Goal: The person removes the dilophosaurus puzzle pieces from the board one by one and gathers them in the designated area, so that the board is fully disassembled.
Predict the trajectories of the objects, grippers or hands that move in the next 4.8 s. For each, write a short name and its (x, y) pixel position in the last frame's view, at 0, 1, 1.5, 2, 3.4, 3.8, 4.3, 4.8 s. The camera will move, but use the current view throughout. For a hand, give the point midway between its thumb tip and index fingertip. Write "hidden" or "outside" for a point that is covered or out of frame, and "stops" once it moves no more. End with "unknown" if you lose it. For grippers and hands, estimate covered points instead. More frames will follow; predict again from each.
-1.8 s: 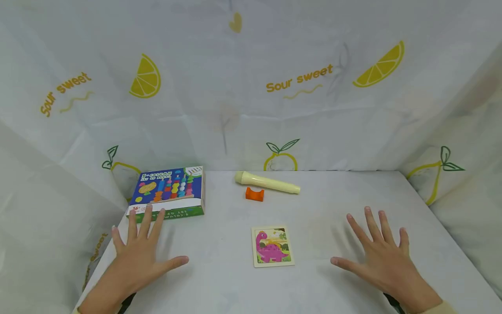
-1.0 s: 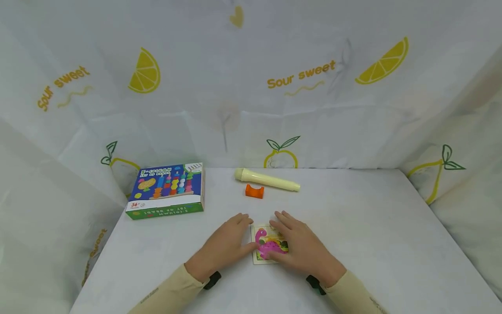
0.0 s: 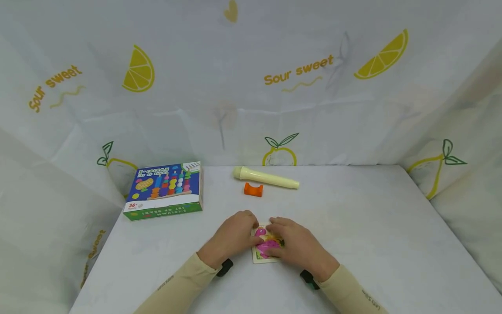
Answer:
puzzle piece with pink dinosaur head: (261, 232) (261, 232) (260, 231) (260, 231) (205, 230) (192, 236) stops
left hand: (265, 237) (267, 236) (267, 235) (267, 231) (211, 224) (198, 229) stops

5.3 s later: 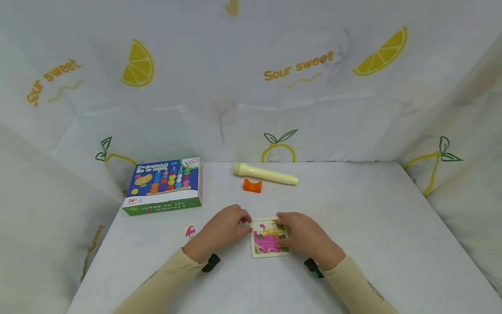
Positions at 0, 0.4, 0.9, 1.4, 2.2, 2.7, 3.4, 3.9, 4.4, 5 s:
cream puzzle piece with pink tip: (267, 226) (267, 226) (267, 226) (270, 225) (271, 224) (271, 224) (270, 224) (248, 221) (209, 217) (206, 220)
left hand: (256, 230) (273, 230) (272, 229) (273, 229) (274, 223) (274, 223) (273, 222) (251, 219) (212, 215) (210, 219)

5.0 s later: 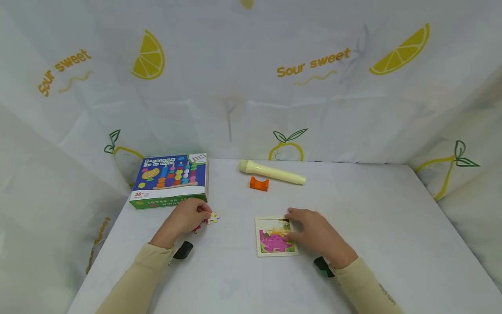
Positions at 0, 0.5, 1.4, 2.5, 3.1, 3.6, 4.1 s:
corner puzzle piece with green foliage: (284, 224) (284, 224) (284, 224) (286, 226) (286, 226) (284, 224) (238, 214)
left hand: (216, 216) (215, 217) (289, 227) (291, 229) (291, 224) (288, 219) (241, 210)

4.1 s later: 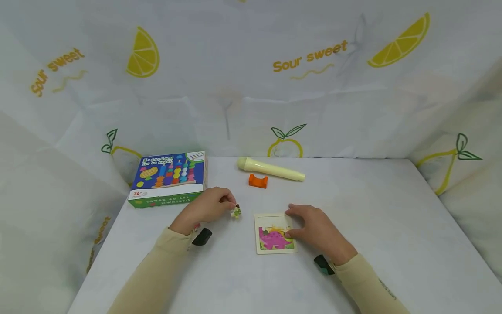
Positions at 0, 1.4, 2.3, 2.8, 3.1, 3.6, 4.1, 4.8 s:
corner puzzle piece with green foliage: (236, 212) (227, 213) stops
pink and green puzzle piece: (264, 233) (264, 233) (265, 233) (265, 232) (265, 233) (265, 232) (265, 232) (220, 231)
left hand: (240, 208) (234, 207) (270, 236) (269, 236) (269, 236) (270, 235) (269, 231) (224, 229)
right hand: (292, 225) (286, 230) (281, 240) stops

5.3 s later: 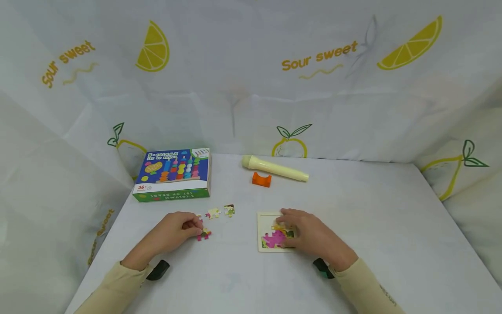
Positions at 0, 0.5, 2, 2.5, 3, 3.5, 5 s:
pink and yellow puzzle piece: (278, 232) (278, 232) (278, 232) (279, 231) (279, 229) (278, 231) (217, 232)
left hand: (206, 233) (204, 231) (283, 232) (283, 229) (284, 229) (283, 224) (223, 224)

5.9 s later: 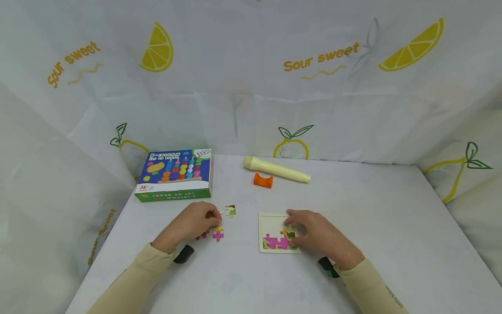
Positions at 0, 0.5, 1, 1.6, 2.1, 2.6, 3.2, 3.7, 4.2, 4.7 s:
yellow and green puzzle piece: (289, 234) (289, 234) (289, 234) (291, 233) (292, 233) (291, 233) (290, 233) (249, 222) (234, 226) (233, 225)
left hand: (225, 224) (276, 229) (293, 236) (294, 236) (295, 233) (294, 232) (292, 230) (252, 219) (239, 222) (236, 222)

